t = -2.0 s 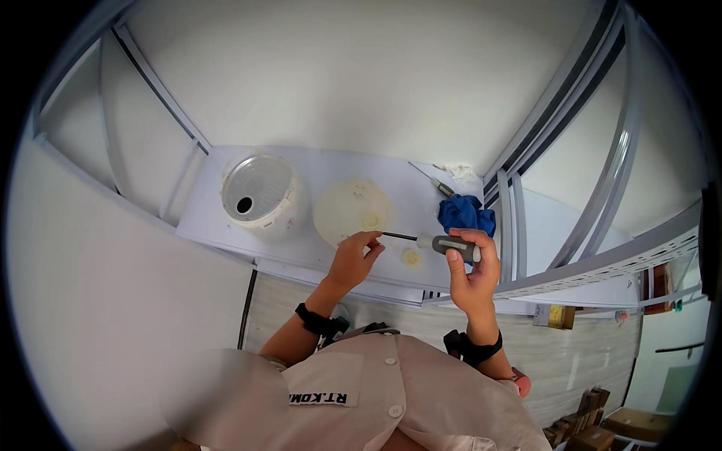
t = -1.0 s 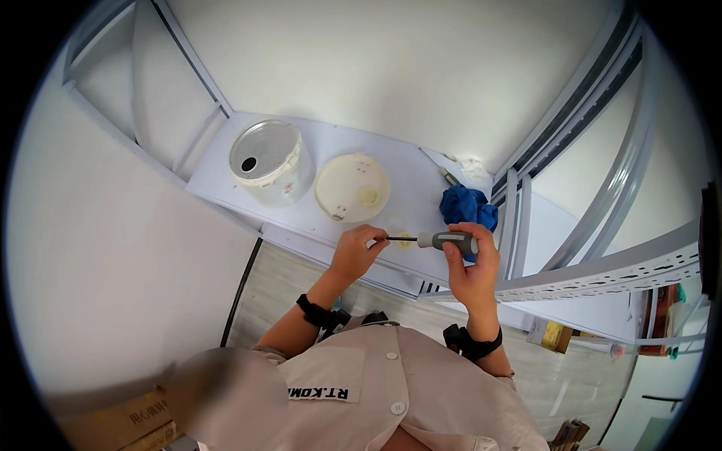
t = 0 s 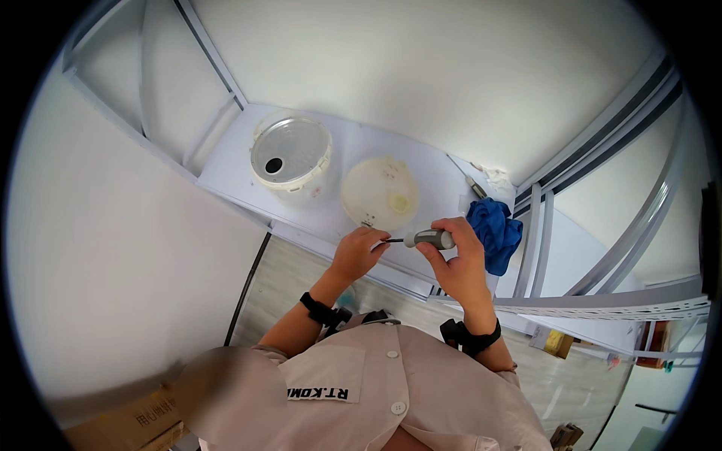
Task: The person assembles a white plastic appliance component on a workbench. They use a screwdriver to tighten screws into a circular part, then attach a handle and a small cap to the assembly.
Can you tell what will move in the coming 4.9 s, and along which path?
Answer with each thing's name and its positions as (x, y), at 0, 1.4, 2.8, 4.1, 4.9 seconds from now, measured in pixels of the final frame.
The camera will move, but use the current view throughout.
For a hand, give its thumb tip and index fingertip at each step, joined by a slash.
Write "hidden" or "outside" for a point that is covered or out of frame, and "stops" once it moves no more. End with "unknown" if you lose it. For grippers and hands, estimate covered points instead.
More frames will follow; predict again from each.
grey-handled screwdriver with black shaft: (420, 239) (383, 207) (379, 210) (403, 213) (401, 224)
left hand: (387, 246)/(386, 238) (364, 240)/(371, 222) (380, 238)/(384, 227) (386, 251)/(386, 234) (384, 250)/(385, 234)
right hand: (421, 245)/(434, 224) (381, 211)/(394, 197) (379, 217)/(391, 199) (403, 214)/(423, 201) (415, 228)/(428, 216)

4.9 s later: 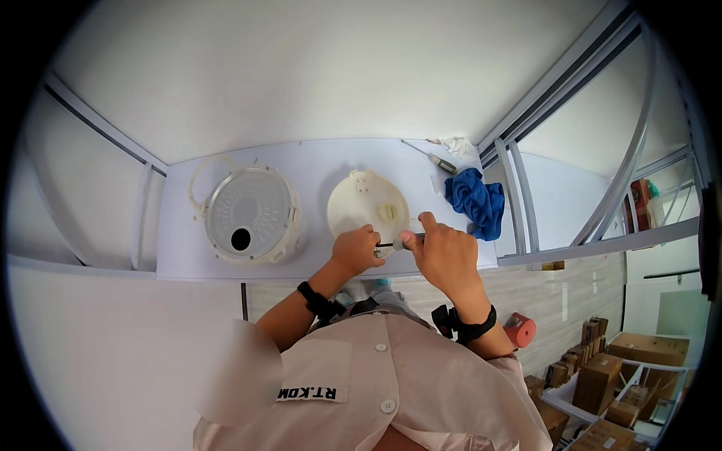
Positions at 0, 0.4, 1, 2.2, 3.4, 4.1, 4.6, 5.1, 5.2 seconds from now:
grey-handled screwdriver with black shaft: (399, 244) (401, 242) (399, 243) (399, 241) (398, 240) (417, 213) (434, 219) (414, 239) (411, 243)
round white cooker lid with handle: (368, 211) (368, 211) (365, 211) (364, 211) (359, 210) (355, 211) (354, 213) (355, 246) (352, 255)
left hand: (380, 263)/(374, 247) (380, 264)/(373, 248) (379, 264)/(372, 248) (377, 264)/(370, 248) (375, 261)/(368, 245) (363, 259)/(362, 243) (349, 250)/(363, 235) (340, 294)/(363, 273) (337, 307)/(361, 285)
right hand: (414, 243)/(423, 226) (416, 242)/(423, 220) (398, 242)/(410, 221) (405, 241)/(413, 224) (400, 234)/(410, 221) (425, 218)/(444, 216) (442, 226)/(453, 226) (405, 237)/(416, 233) (398, 239)/(408, 233)

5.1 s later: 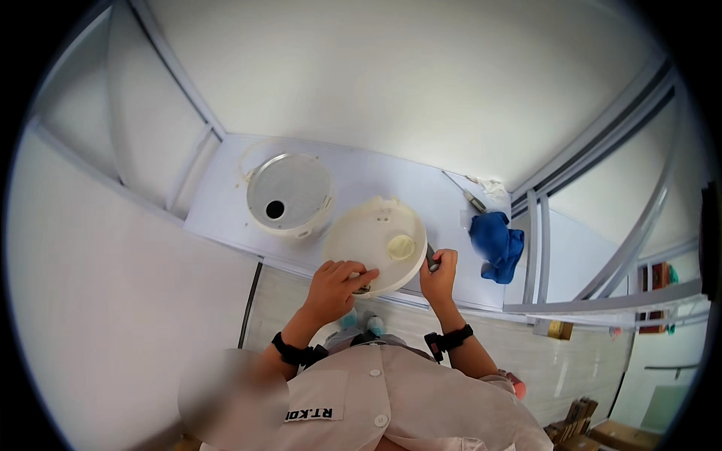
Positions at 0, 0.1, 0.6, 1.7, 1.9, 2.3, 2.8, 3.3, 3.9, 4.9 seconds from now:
grey-handled screwdriver with black shaft: (431, 257) (427, 261) (396, 234) (386, 222) (386, 222) (386, 222) (386, 222) (386, 222) hidden hidden
round white cooker lid with handle: (376, 247) (371, 253) (348, 287) (350, 266) (349, 264) (359, 263) (358, 266) (331, 241) (303, 194) (306, 188)
left hand: (349, 287)/(375, 273) (343, 298)/(370, 282) (327, 327)/(348, 310) (319, 290)/(305, 261) (317, 280)/(294, 253) (325, 292)/(300, 257) (322, 293)/(299, 250) (303, 275)/(272, 211) (261, 197)/(262, 177) (267, 223)/(283, 204)
right hand: (423, 258)/(435, 256) (416, 258)/(427, 254) (395, 255)/(400, 234) (393, 280)/(400, 234) (392, 286)/(403, 232) (396, 276)/(404, 232) (395, 271)/(402, 231) (371, 245)/(373, 221) (330, 209)/(368, 176) (343, 210)/(369, 184)

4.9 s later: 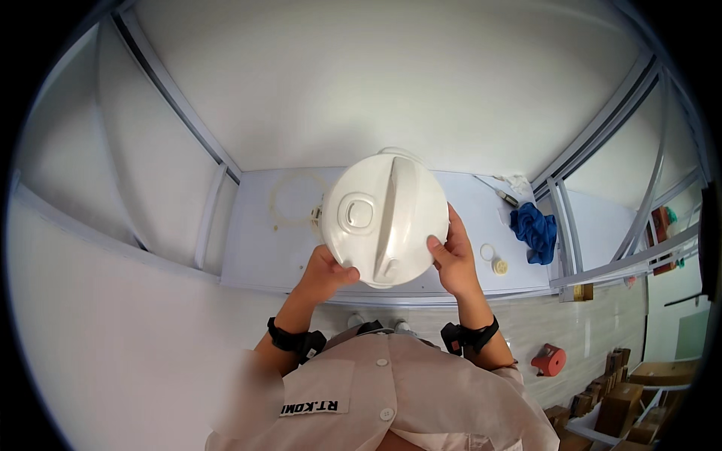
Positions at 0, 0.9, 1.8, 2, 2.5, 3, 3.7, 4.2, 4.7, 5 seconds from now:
round white cooker lid with handle: (385, 220) (375, 231) (394, 229) (384, 228) (372, 226) stops
left hand: (353, 263)/(360, 240) (334, 230)/(308, 201) (352, 255)/(319, 198) (344, 252)/(312, 200) (332, 245)/(320, 203) (322, 214)/(327, 198) (327, 212)/(329, 197) stops
right hand: (429, 234)/(440, 204) (404, 265)/(411, 212) (424, 240)/(422, 219) (414, 239)/(415, 219) (399, 237)/(401, 219) (395, 236)/(399, 218) (391, 238)/(397, 222) stops

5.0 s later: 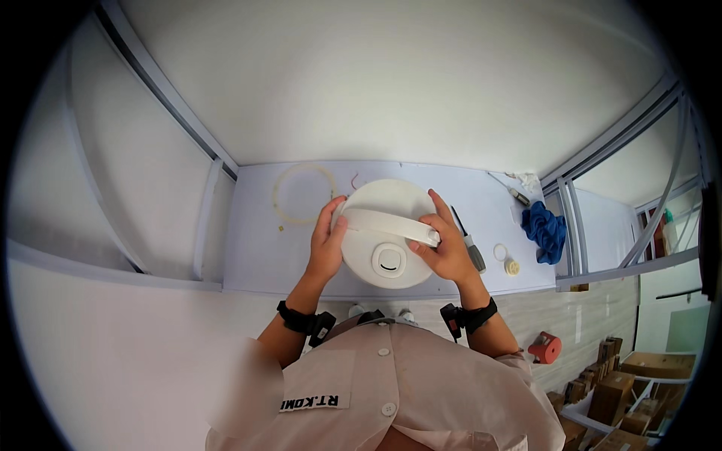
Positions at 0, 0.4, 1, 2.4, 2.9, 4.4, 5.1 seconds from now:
left hand: (343, 217)/(343, 197) (343, 214)/(344, 195) (338, 214)/(340, 197) (340, 222)/(341, 204) (339, 217)/(337, 199) (418, 224)/(411, 218) (417, 221)/(419, 221)
right hand: (410, 244)/(417, 226) (410, 242)/(417, 223) (407, 243)/(415, 227) (411, 241)/(418, 223) (421, 233)/(430, 210) (429, 256)/(426, 229) (429, 250)/(424, 227)

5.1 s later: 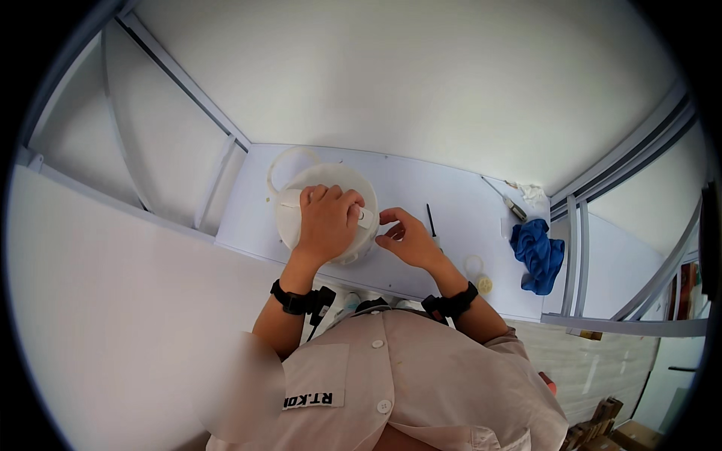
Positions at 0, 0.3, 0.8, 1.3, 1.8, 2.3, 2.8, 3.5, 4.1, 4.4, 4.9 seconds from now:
round white cooker lid with handle: (327, 213) (326, 213) (326, 212) (328, 212) (327, 212) (328, 212) (331, 212) (336, 213) (333, 213) (330, 213) (347, 216)
left hand: (355, 206)/(358, 207) (351, 207)/(357, 208) (351, 207)/(356, 208) (358, 213)/(359, 211) (368, 217)/(362, 206) (376, 225)/(365, 207) (322, 203)/(307, 188) (298, 206)/(294, 192) (301, 207)/(297, 190) (297, 207)/(297, 190) (287, 197)/(313, 192)
right hand: (378, 240)/(381, 217) (377, 238)/(380, 217) (376, 238)/(381, 218) (378, 239)/(382, 213) (363, 242)/(366, 197) (364, 243)/(368, 196) (367, 237)/(369, 198) (348, 224)/(343, 194) (335, 218)/(331, 192) (336, 214)/(337, 186) (411, 216)/(397, 202)

